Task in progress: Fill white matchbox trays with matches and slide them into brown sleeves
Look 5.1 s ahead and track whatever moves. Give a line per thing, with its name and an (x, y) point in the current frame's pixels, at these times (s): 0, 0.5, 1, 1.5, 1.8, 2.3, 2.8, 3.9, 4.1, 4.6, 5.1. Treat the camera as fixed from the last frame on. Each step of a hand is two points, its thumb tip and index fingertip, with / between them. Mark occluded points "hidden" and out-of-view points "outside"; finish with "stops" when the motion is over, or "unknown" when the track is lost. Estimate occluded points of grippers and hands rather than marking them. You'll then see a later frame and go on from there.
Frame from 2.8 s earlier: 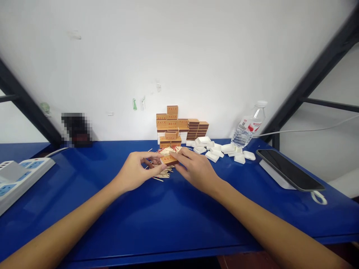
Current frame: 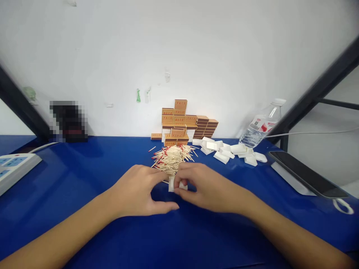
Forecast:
white matchbox tray: (176, 184) (174, 194) (176, 192) (178, 192) (178, 191) (176, 188) (175, 187) (177, 189) (176, 188) stops
small bunch of matches: hidden hidden hidden hidden (188, 154) (194, 151) (175, 180) (175, 189) stops
left hand: (176, 205)/(169, 188) (171, 201)/(172, 185) (170, 201)/(169, 190) (171, 200)/(172, 188) (169, 199)/(171, 188) (169, 195)/(171, 184) (170, 193)/(169, 183) (169, 196)/(168, 188) (170, 195)/(170, 186) (170, 194)/(168, 186) (169, 191)/(170, 182)
right hand: (180, 190)/(177, 194) (192, 154)/(192, 152) (196, 158)/(195, 159) (187, 157)/(190, 158) (190, 156)/(193, 159) (196, 151)/(201, 155) (180, 183)/(185, 186) (177, 186)/(177, 187) (183, 193)/(185, 191) (183, 188)/(184, 192) (190, 168)/(193, 173)

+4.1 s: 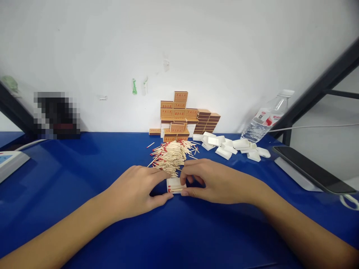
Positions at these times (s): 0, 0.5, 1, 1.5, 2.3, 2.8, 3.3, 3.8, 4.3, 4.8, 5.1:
small bunch of matches: hidden hidden hidden hidden hidden (197, 164) (196, 152) (193, 150) (198, 148) (196, 151) (200, 146)
right hand: (184, 191)/(186, 188) (184, 186)/(185, 190) (191, 164)/(195, 169) (190, 175)/(195, 178) (199, 150)/(202, 153) (197, 156)/(199, 162) (198, 152)/(201, 156) (194, 148)/(201, 156) (200, 147)/(204, 155) (199, 151)/(203, 158) (204, 148)/(207, 153)

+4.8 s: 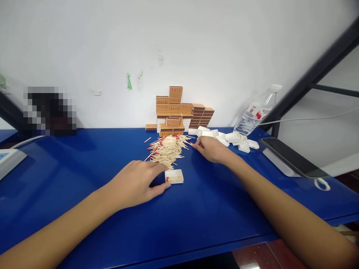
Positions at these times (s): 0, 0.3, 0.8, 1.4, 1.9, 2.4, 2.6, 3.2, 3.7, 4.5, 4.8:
white matchbox tray: (174, 176) (174, 176) (174, 176) (174, 176) (174, 176) (174, 176) (174, 176) (172, 177) (173, 177) (176, 183) (178, 184)
small bunch of matches: (191, 144) (195, 140) (172, 162) (170, 153) (169, 155) (166, 158) (172, 163) (171, 176) (173, 177) hidden hidden
left hand: (168, 182)/(168, 172) (167, 183)/(167, 172) (170, 166)/(164, 168) (168, 159)/(166, 167) (173, 161)/(171, 169) (173, 162)/(166, 172) (174, 181)/(160, 164) (168, 185)/(166, 173) (169, 184)/(168, 170) (171, 189)/(168, 179) (173, 192)/(170, 181)
right hand: (193, 145)/(198, 151) (199, 142)/(201, 146) (176, 162)/(179, 166) (178, 148)/(183, 157) (166, 155)/(171, 164) (168, 156)/(170, 168) (175, 163)/(180, 169) (175, 175)/(181, 179) (182, 174)/(187, 174) (184, 147)/(185, 148) (185, 148)/(187, 147)

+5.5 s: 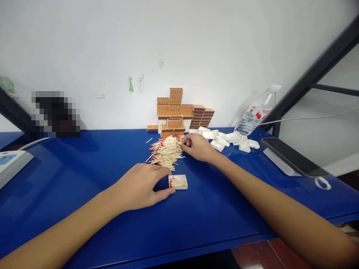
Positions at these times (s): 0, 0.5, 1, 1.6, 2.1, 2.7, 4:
white matchbox tray: (178, 182) (176, 177) stops
small bunch of matches: (181, 143) (187, 144) (173, 175) (174, 177) (169, 177) (172, 175) (172, 176)
left hand: (173, 189)/(171, 178) (171, 183)/(170, 172) (170, 183)/(169, 172) (170, 185)/(167, 176) (167, 182)/(165, 185) (173, 179)/(166, 182) (171, 184)/(170, 172)
right hand: (182, 147)/(184, 147) (188, 145)/(193, 149) (177, 175)/(182, 177) (188, 176)/(188, 178) (179, 174)/(183, 177) (177, 174)/(182, 177) (176, 177)/(180, 177)

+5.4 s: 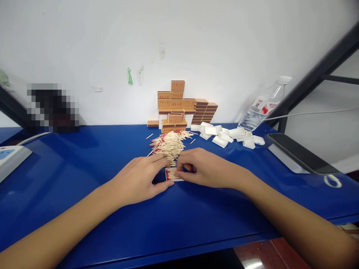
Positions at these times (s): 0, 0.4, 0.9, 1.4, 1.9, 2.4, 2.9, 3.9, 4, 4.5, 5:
small bunch of matches: hidden hidden hidden hidden hidden hidden hidden hidden hidden (193, 142) (187, 136)
right hand: (177, 174)/(184, 175) (181, 175)/(184, 179) (186, 170)/(180, 179) (185, 169)/(181, 177) (185, 170)/(181, 179) (185, 169)/(181, 177) (185, 170)/(181, 179) (189, 155)/(179, 159) (195, 143)/(188, 146) (196, 141)/(195, 141) (189, 136)/(191, 137)

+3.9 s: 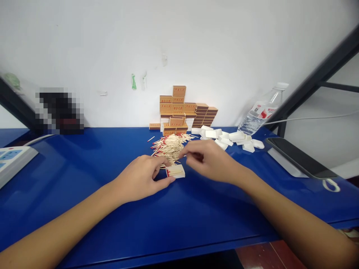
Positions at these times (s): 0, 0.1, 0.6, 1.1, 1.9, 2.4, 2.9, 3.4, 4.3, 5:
white matchbox tray: (176, 172) (175, 174) (176, 176) (176, 176) (175, 175) (175, 176) (175, 176) (172, 177) (178, 177) (179, 181)
small bunch of matches: hidden hidden (193, 144) (188, 138) (192, 140) (175, 172) (177, 163) (170, 175) hidden hidden
left hand: (172, 179)/(169, 171) (172, 179)/(170, 169) (173, 183)/(171, 172) (173, 183)/(171, 170) (172, 181)/(171, 169) (171, 182)/(169, 172) (171, 182)/(169, 169) (170, 182)/(166, 176) (175, 185)/(173, 173) (174, 188)/(172, 176)
right hand: (190, 157)/(180, 161) (195, 146)/(188, 148) (197, 144)/(195, 144) (189, 139)/(191, 140) (194, 141)/(197, 144) (177, 173)/(181, 175) (181, 163)/(185, 166) (174, 178)/(175, 179) (191, 149)/(192, 150) (186, 140)/(187, 138)

